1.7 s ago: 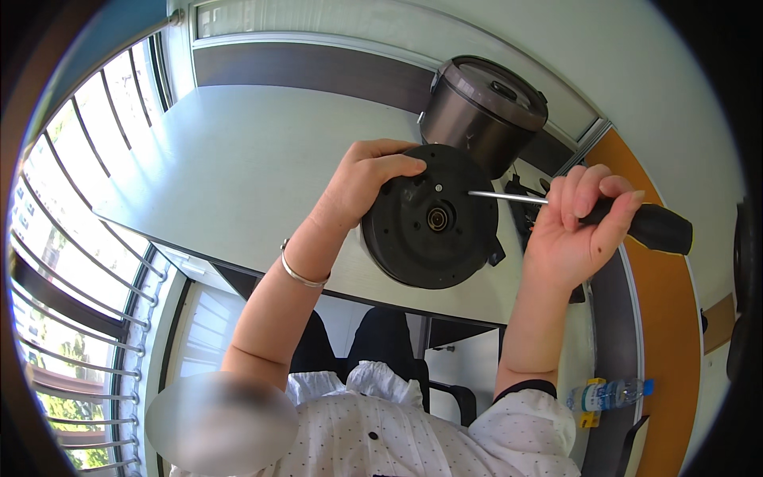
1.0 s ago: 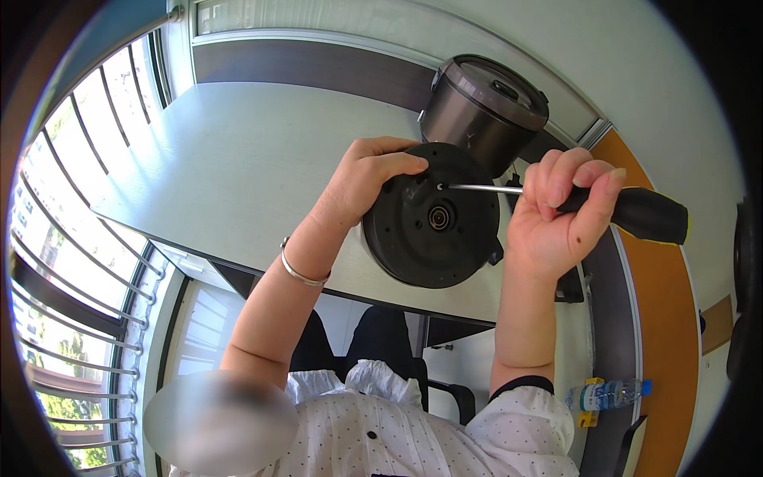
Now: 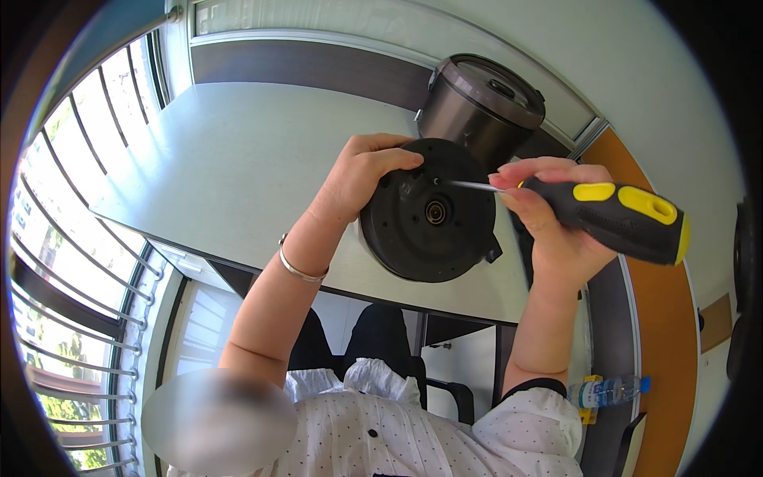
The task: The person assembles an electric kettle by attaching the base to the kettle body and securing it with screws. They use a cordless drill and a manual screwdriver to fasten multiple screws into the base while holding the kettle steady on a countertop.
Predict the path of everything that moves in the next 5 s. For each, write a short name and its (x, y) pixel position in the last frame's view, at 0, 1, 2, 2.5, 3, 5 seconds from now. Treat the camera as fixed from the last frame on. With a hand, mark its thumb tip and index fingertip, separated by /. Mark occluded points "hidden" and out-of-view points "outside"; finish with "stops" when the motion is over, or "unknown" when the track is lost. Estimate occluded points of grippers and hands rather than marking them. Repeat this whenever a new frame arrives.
electric kettle with black round base: (428, 210) (428, 209) (419, 206) (409, 202) (402, 203) (422, 208)
black and yellow screwdriver: (578, 205) (591, 181) (610, 251) (525, 286) (514, 283) (514, 283)
small silver screw: (436, 181) (436, 180) (421, 177) stops
left hand: (411, 155)/(426, 154) (410, 153)/(424, 151) (386, 148)/(403, 145) (372, 146)/(391, 150) (365, 147)/(382, 151) (398, 154)/(408, 148)
right hand: (494, 190)/(544, 162) (513, 158)/(518, 157) (548, 192)/(560, 190) (516, 273)/(514, 266) (506, 264)/(501, 258) (517, 229)/(512, 223)

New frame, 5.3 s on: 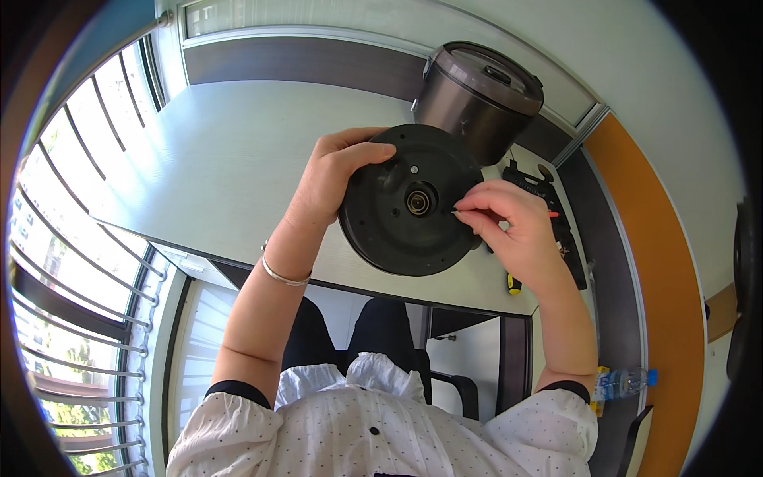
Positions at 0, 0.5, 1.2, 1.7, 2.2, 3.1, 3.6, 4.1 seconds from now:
black and yellow screwdriver: (514, 281) (514, 281) (514, 281) hidden hidden (521, 262) (630, 255) (611, 256)
left hand: (384, 146)/(399, 139) (387, 147)/(399, 139) (382, 143)/(395, 135) (380, 141)/(394, 136) (363, 138)/(381, 135) (367, 143)/(384, 138) (376, 147)/(390, 137) (376, 143)/(391, 134)
right hand: (465, 216)/(464, 208) (450, 212)/(451, 206) (459, 210)/(460, 196) (452, 235)/(450, 213) (490, 219)/(495, 195) (523, 274)/(520, 258) (633, 248)/(635, 241) (637, 254)/(616, 259)

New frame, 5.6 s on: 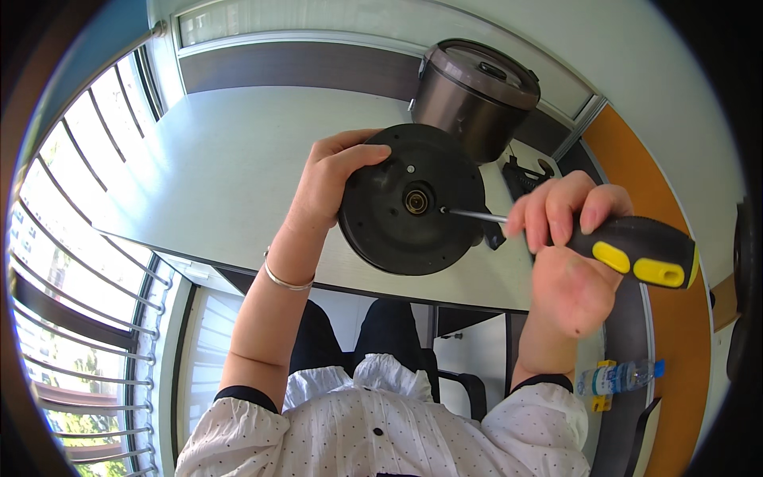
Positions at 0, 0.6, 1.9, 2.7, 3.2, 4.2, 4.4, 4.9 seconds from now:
black and yellow screwdriver: (590, 238) (582, 252) (554, 182) (558, 201) (558, 238) (557, 179) (561, 197) (570, 204)
right hand: (578, 257)/(584, 222) (508, 216)/(563, 182) (528, 199)/(526, 171) (509, 201)/(510, 190) (496, 211)/(506, 204) (496, 190)/(493, 183) (490, 195)/(492, 190) (486, 188)/(498, 200)

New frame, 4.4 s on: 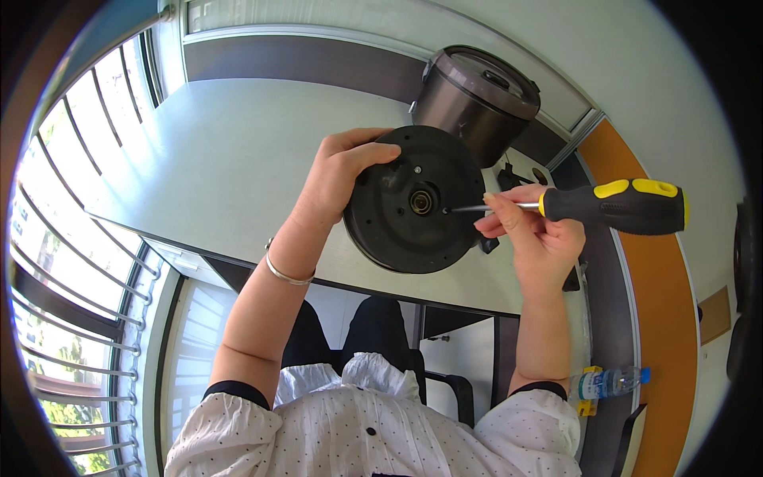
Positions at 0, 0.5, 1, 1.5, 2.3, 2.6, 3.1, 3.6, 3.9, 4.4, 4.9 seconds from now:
electric kettle with black round base: (415, 199) (416, 200) (414, 199) (400, 195) (393, 194) (397, 195) (413, 198) stops
black and yellow screwdriver: (572, 205) (578, 212) (591, 260) (568, 273) (511, 274) stops
small silver screw: hidden hidden hidden hidden hidden hidden hidden (523, 234) (484, 231) (421, 212) (404, 220)
left hand: (389, 146)/(403, 141) (392, 148)/(403, 139) (378, 149)/(392, 136) (359, 140)/(378, 140) (354, 137)/(372, 142) (354, 140)/(375, 141) (382, 146)/(394, 139) (391, 148)/(404, 141) (395, 151)/(404, 141) stops
right hand: (495, 200)/(497, 196) (491, 194)/(502, 205) (534, 194)/(539, 193) (510, 243)/(513, 233) (500, 246)/(494, 236) (490, 248)/(487, 242) (501, 247)/(500, 244) (526, 215)/(527, 210) (488, 216)/(491, 207) (432, 224)/(431, 213) (414, 222)/(414, 212)

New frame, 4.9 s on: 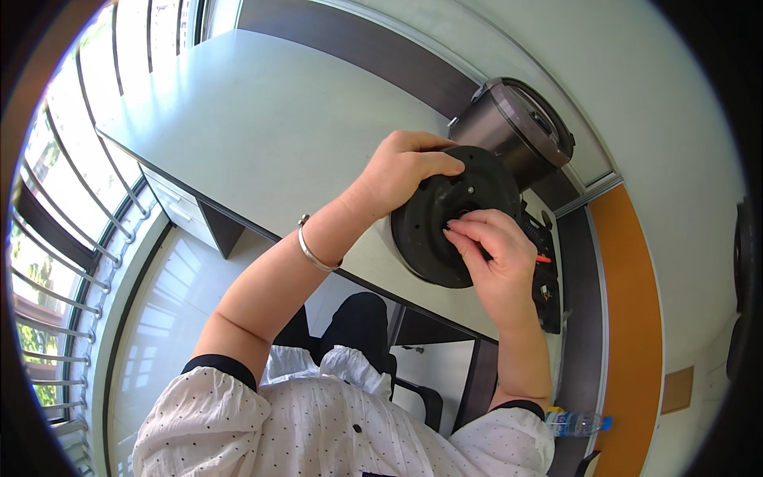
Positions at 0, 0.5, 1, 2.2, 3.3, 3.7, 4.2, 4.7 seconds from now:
electric kettle with black round base: (454, 216) (454, 216) (453, 215) (450, 212) (453, 211) (454, 213) (445, 207) (440, 201)
left hand: (456, 164)/(458, 158) (451, 163)/(459, 158) (451, 162)/(458, 157) (448, 158)/(456, 153) (443, 156)/(452, 151) (446, 158)/(453, 154) (426, 146)/(438, 144) (420, 138)/(432, 148)
right hand: (453, 234)/(458, 225) (446, 236)/(451, 224) (444, 232)/(451, 220) (441, 251)/(443, 227) (459, 250)/(463, 227) (439, 262)/(448, 230) (428, 255)/(439, 224) (529, 263)/(533, 250)

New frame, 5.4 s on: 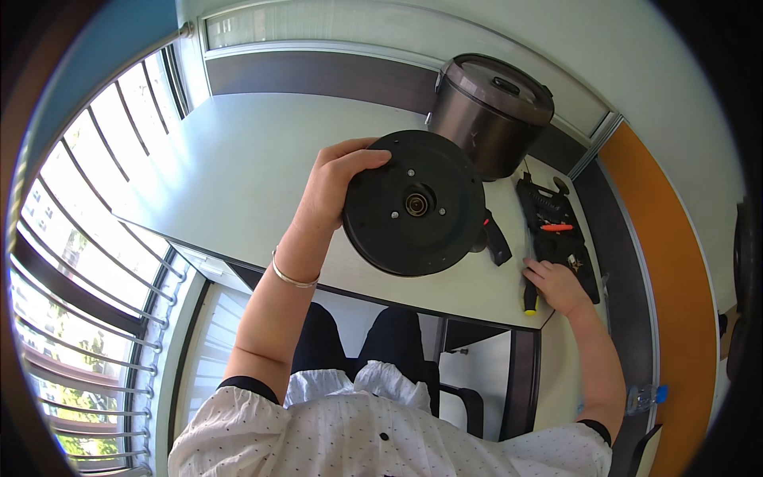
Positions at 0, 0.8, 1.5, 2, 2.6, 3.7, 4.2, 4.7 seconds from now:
black and yellow screwdriver: (531, 284) (603, 290) (520, 301) (518, 305) (501, 333) (498, 337) (513, 310) (461, 343)
right hand: (541, 284)/(529, 273) (628, 293)/(595, 275) (522, 340)/(502, 290) (517, 352)/(501, 292) (453, 365)/(467, 321) (450, 373)/(468, 322) (468, 314)/(479, 298) (427, 347)/(427, 336)

